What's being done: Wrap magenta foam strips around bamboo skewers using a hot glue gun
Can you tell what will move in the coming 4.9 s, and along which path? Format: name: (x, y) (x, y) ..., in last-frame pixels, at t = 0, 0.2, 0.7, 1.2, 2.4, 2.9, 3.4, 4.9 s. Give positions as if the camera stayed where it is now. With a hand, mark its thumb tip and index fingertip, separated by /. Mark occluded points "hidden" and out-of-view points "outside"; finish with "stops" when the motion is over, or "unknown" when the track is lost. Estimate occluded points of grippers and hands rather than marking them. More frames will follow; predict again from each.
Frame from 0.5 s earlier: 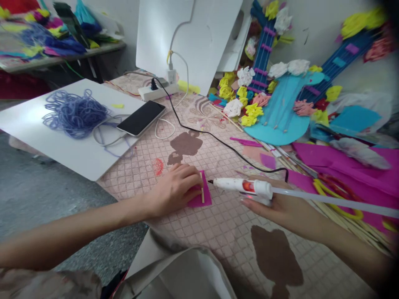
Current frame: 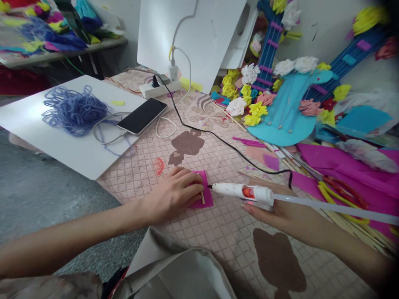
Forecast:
white hot glue gun: (251, 194) (248, 190) (245, 186) (247, 189) (247, 184) (249, 187) (263, 156) (236, 130)
left hand: (203, 196)/(205, 192) (202, 195)/(204, 192) (202, 193)/(208, 184) (201, 193)/(208, 183) (198, 193)/(207, 180) (199, 193)/(205, 178) (201, 194)/(201, 196) (187, 190)/(196, 191)
right hand: (245, 203)/(245, 202) (242, 199)/(242, 197) (238, 196)/(239, 195) (240, 199)/(239, 199) (240, 198)/(239, 196) (242, 201)/(238, 198) (251, 169)/(248, 165) (251, 175)/(247, 163)

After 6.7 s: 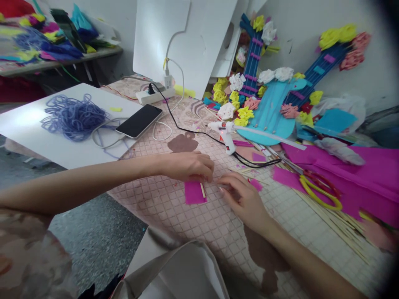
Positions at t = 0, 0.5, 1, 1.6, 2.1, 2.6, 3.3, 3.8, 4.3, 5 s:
magenta foam strip: (195, 191) (194, 191) (196, 193) (227, 195) (248, 196) (257, 196) (259, 189) (260, 188) (260, 185) (260, 183)
short bamboo skewer piece: (202, 187) (202, 188) (203, 189) (233, 188) (250, 187) hidden hidden hidden hidden hidden
left hand: (205, 181)/(208, 187) (204, 183)/(202, 188) (205, 182)/(200, 188) (227, 184)/(229, 188) (257, 182)/(250, 185) (258, 187)/(261, 187) (257, 184)/(261, 180) (259, 184)/(260, 177) (260, 179)/(256, 174) (259, 178)/(258, 174)
right hand: (223, 189)/(217, 185) (223, 189)/(217, 186) (223, 190)/(218, 187) (236, 183)/(232, 188) (261, 193)/(258, 191) (266, 190)/(264, 186) (271, 186)/(268, 182) (272, 184)/(271, 182) (269, 184)/(271, 179) (272, 181)/(272, 181)

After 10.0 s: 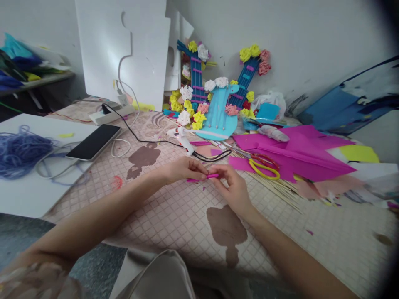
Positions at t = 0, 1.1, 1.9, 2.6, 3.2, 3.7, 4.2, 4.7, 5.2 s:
magenta foam strip: (207, 177) (207, 181) (209, 185) (207, 185) (205, 185) (208, 182) (206, 188) (210, 178) (210, 176)
left hand: (209, 181)/(208, 177) (213, 177)/(210, 180) (216, 180)/(214, 184) (213, 182)/(209, 182) (209, 181)/(210, 182) (213, 179)/(209, 180) (212, 184)/(212, 186) (206, 174)/(206, 172) (206, 171)/(206, 170)
right hand: (212, 178)/(213, 171) (211, 176)/(214, 181) (214, 173)/(215, 174) (212, 175)/(214, 173) (212, 176)/(214, 174) (216, 171)/(214, 173) (212, 179)/(213, 177) (218, 170)/(222, 175) (217, 171)/(218, 172)

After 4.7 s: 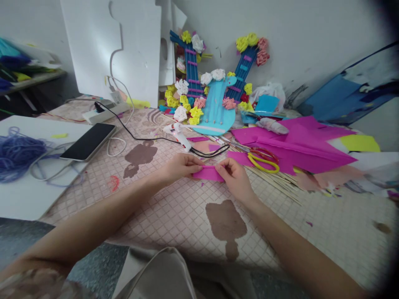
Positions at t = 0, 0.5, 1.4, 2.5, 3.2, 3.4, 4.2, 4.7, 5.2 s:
left hand: (204, 170)/(204, 167) (204, 167)/(204, 166) (200, 162)/(203, 161) (201, 160)/(201, 160) stops
right hand: (216, 165)/(220, 170) (215, 167)/(216, 167) (216, 166)/(216, 165) stops

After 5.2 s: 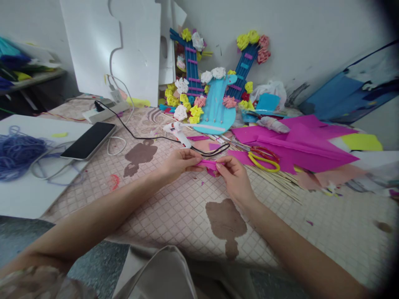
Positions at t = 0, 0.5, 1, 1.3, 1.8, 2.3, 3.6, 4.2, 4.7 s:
magenta foam strip: (209, 166) (208, 165) (208, 166) (210, 168) (208, 169) (207, 175) (219, 170) (214, 190) (212, 189)
left hand: (204, 160)/(200, 159) (202, 163)/(201, 158) (203, 163)/(202, 159) (206, 167)/(205, 164) (208, 170)/(206, 166) (213, 174)/(208, 175) (208, 168)/(213, 164) (199, 182)/(201, 173) (203, 193)/(205, 193)
right hand: (217, 165)/(218, 163) (216, 164)/(218, 163) (215, 164)/(215, 162) (213, 167)/(214, 167) (211, 167)/(212, 170) (211, 170)/(212, 173) (217, 166)/(215, 167) (219, 176)/(211, 172) (221, 203)/(221, 203)

